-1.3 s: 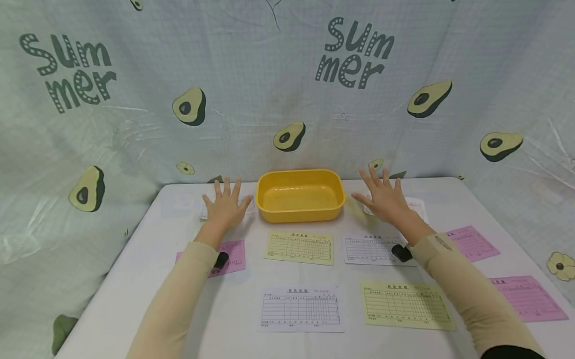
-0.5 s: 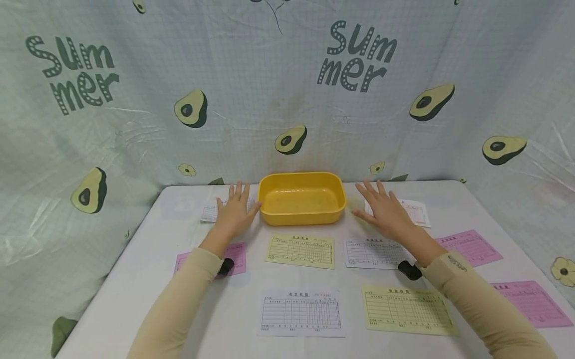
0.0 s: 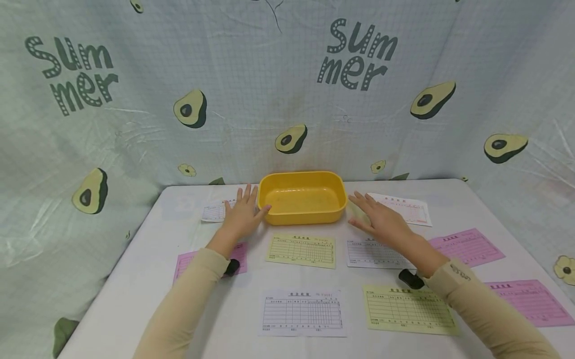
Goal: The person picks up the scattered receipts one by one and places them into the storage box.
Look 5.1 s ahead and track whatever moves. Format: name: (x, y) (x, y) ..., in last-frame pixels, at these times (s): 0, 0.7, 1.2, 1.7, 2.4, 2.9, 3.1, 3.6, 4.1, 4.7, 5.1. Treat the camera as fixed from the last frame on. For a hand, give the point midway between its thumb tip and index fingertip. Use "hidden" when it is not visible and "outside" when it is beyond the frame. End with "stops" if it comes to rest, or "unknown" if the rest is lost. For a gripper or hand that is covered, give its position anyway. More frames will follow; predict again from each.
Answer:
yellow receipt: (301, 251) (301, 251) (301, 251) (301, 251) (301, 251) (301, 251) (301, 251) (301, 255) (300, 255) (300, 246) (304, 239)
right hand: (345, 207) (338, 222) (332, 230) (329, 236) (328, 246) (328, 248) (327, 250) (328, 252) (324, 248) (326, 233) (331, 226)

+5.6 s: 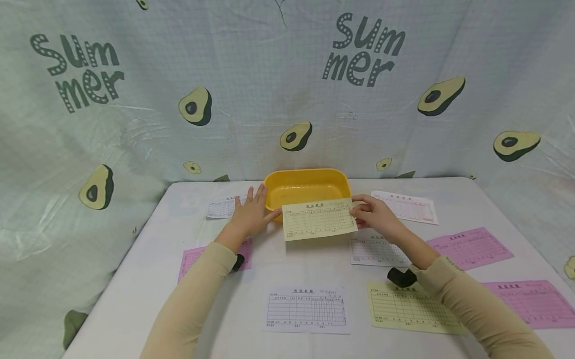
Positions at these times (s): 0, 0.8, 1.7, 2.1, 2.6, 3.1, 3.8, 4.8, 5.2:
yellow receipt: (319, 219) (318, 195) (304, 190) (302, 189) (299, 192) (300, 196) (300, 201) stops
right hand: (346, 206) (345, 187) (329, 179) (324, 177) (318, 179) (318, 181) (319, 186) (321, 184) (317, 189)

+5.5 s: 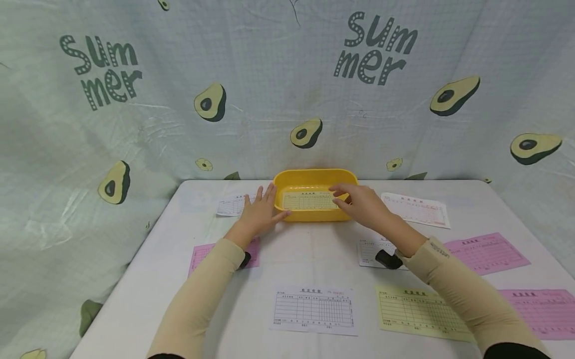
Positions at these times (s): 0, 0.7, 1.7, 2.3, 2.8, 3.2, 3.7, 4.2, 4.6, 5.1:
white receipt with dark print: (313, 310) (313, 310) (313, 310) (313, 310) (313, 305) (313, 310) (313, 311) (312, 306) (321, 298) (331, 282)
right hand: (328, 196) (336, 230) (334, 293) (338, 301) (340, 302) (344, 296) (346, 299) (340, 283) (340, 269) (348, 247)

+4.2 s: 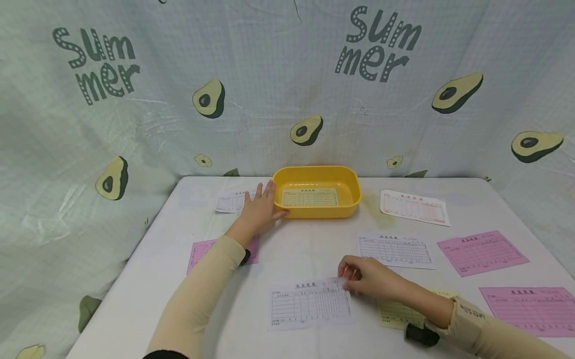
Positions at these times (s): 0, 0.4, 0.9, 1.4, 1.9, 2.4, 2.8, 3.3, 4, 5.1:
white receipt with dark print: (310, 304) (318, 296) (329, 281) (336, 249) (339, 220) (333, 196) (325, 190) (319, 189) (320, 189) (313, 195)
right hand: (338, 282) (339, 269) (347, 247) (358, 222) (362, 200) (358, 185) (350, 180) (344, 176) (344, 175) (332, 177)

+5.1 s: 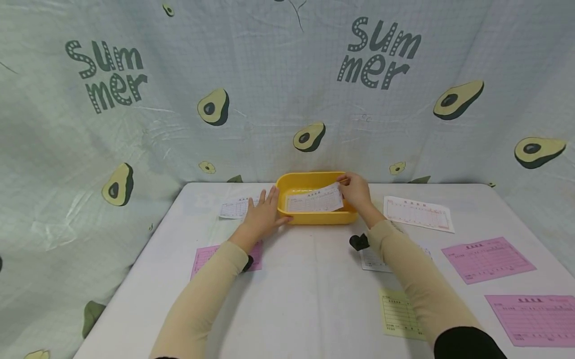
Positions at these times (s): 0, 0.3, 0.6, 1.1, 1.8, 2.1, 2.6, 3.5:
right hand: (335, 184) (334, 185) (332, 186) (337, 182) (345, 177) (352, 182) (378, 179) (429, 189)

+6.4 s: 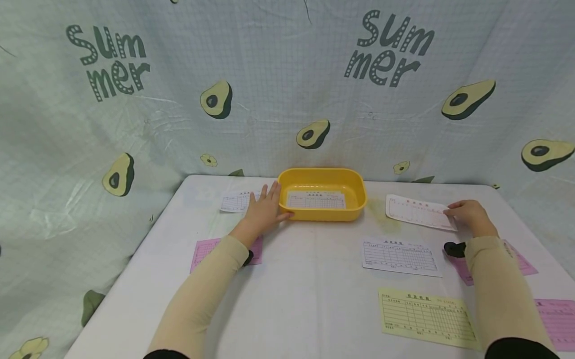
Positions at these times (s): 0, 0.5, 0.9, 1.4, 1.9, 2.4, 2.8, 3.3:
white receipt with red print: (420, 212) (415, 212) (419, 209) (421, 200) (419, 191) (406, 181) (380, 182) (349, 184)
right hand: (447, 212) (442, 206) (445, 197) (444, 188) (447, 178) (434, 170) (408, 171) (377, 171)

